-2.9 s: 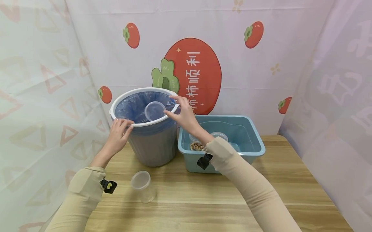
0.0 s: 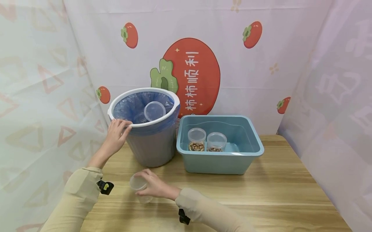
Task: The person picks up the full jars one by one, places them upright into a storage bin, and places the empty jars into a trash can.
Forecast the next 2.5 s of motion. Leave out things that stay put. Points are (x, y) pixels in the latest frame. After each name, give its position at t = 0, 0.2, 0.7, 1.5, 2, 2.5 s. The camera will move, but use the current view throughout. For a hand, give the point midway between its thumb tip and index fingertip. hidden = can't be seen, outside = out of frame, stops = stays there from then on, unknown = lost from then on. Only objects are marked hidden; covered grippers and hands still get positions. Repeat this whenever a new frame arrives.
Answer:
empty clear plastic jar with lid: (142, 188) (142, 189) (147, 178) (158, 156) (165, 139) (176, 115)
right hand: (133, 187) (134, 185) (141, 172) (156, 147) (168, 130) (183, 106)

